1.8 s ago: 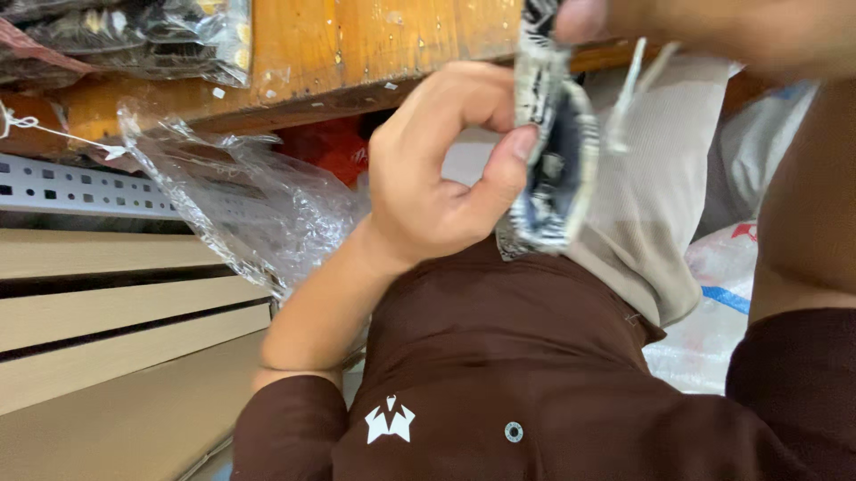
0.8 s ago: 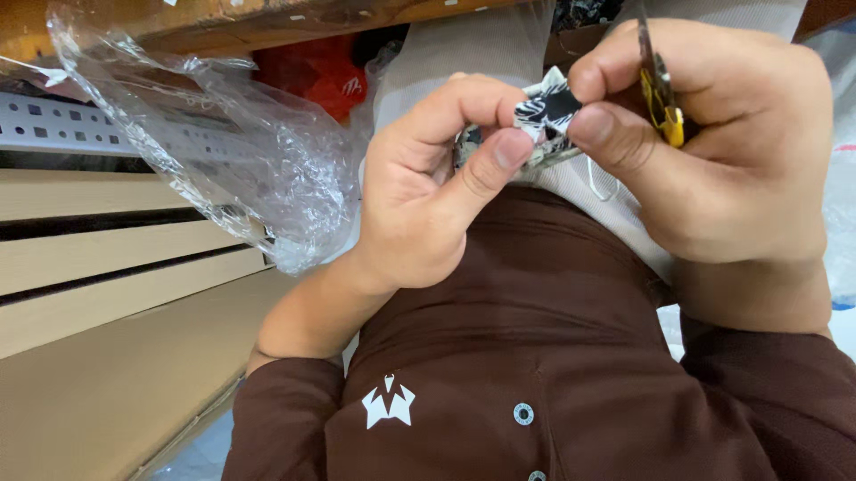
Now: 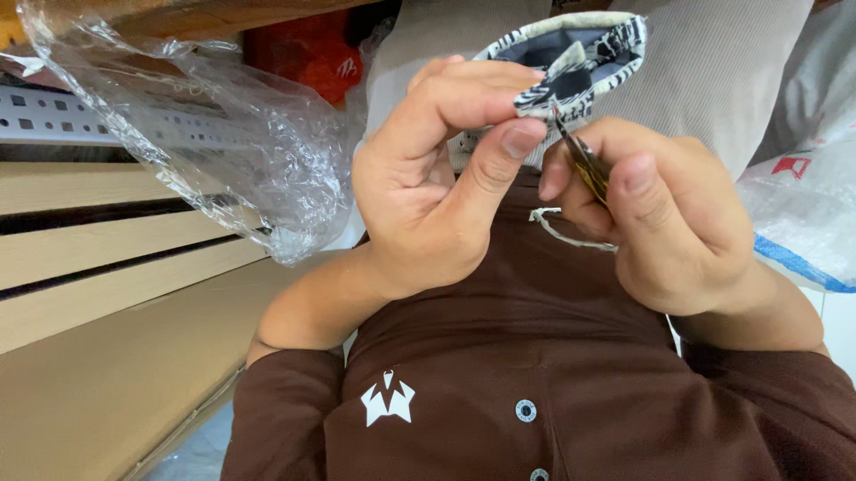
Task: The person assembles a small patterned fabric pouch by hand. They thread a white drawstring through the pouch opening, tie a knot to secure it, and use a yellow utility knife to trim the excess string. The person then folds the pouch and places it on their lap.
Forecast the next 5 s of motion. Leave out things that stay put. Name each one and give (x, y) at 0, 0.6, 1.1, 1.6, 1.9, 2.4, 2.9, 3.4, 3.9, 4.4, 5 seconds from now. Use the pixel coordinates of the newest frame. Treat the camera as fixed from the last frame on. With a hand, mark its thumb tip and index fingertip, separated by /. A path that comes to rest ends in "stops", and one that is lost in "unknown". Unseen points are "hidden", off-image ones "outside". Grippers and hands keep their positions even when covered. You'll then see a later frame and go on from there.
black-and-white patterned fabric pouch: (568, 69) (586, 83) (586, 88) (594, 96) (546, 90) (594, 101) (594, 99) (593, 100) (594, 103) (599, 99) (596, 94)
yellow thread snips with white cord: (588, 166) (591, 167) (591, 166) (578, 164) (589, 184) (575, 173) (580, 167) (575, 171) (573, 178) (576, 174) (571, 168)
left hand: (532, 134)/(510, 129) (541, 143)/(529, 127) (543, 149)/(531, 134) (532, 148)/(528, 135) (471, 94)/(477, 89) (519, 149)/(513, 124) (539, 153)/(528, 131) (534, 151)/(524, 130) (524, 157)/(526, 135) (535, 155)/(528, 134) (522, 150)/(525, 123)
right hand: (635, 159)/(557, 192) (639, 158)/(564, 193) (634, 168)/(559, 186) (607, 172)/(541, 158) (621, 182)/(576, 226) (620, 165)/(556, 206) (616, 166)/(546, 158) (597, 169)/(546, 188) (613, 177)/(547, 189) (610, 170)/(542, 161) (594, 167)/(553, 196)

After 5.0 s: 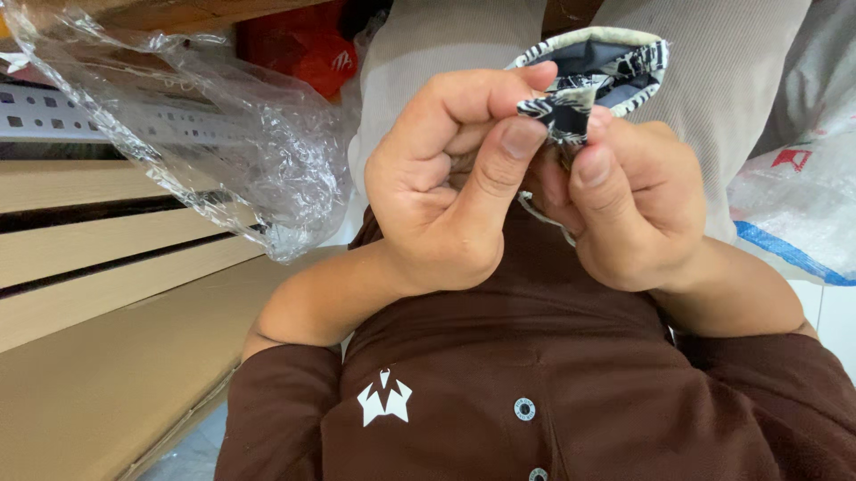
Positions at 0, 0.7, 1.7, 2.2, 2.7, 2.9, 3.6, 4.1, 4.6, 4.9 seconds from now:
black-and-white patterned fabric pouch: (593, 77) (579, 82) (606, 84) (590, 96) (548, 58) (537, 59) (563, 53) (606, 127) (575, 44) (531, 68)
left hand: (517, 138)/(519, 109) (505, 105)/(510, 85) (531, 131)/(533, 126) (513, 88)/(519, 74) outside (499, 8)/(495, 7) (558, 104)/outside (589, 188)/(579, 77) (600, 61)/outside (560, 61)/outside
right hand: (591, 154)/(549, 186) (599, 164)/(567, 212) (613, 146)/(569, 177) unknown

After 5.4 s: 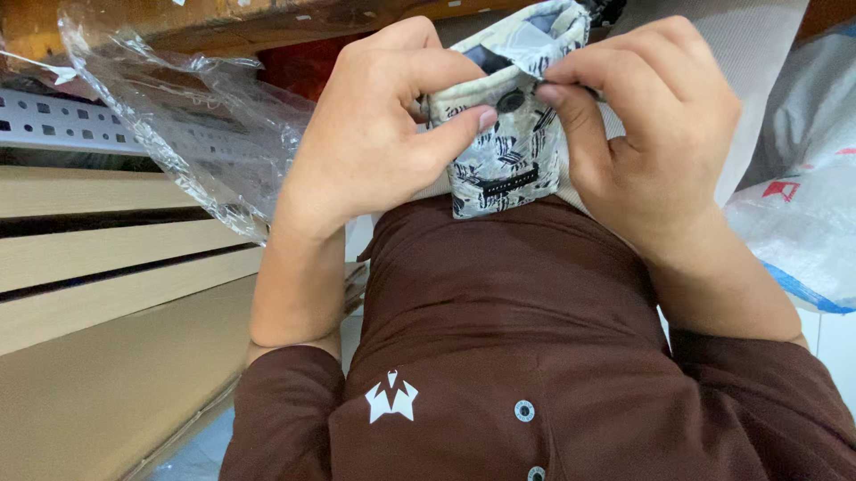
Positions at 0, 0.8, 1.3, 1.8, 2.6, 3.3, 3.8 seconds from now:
black-and-white patterned fabric pouch: (506, 123) (551, 91) (534, 119) (540, 153) (537, 153) (521, 158) (532, 162)
left hand: (489, 120)/(480, 84) (511, 88)/(514, 72) (510, 124)/(512, 118) (477, 169)/(467, 120) (484, 169)/(479, 140) (488, 192)/(480, 121) (500, 208)/(503, 146)
right hand: (558, 89)/(563, 84) (556, 87)/(534, 75) (528, 118)/(536, 95) (498, 153)/(485, 132) (504, 152)/(480, 147) (528, 159)/(525, 143) (552, 170)/(564, 162)

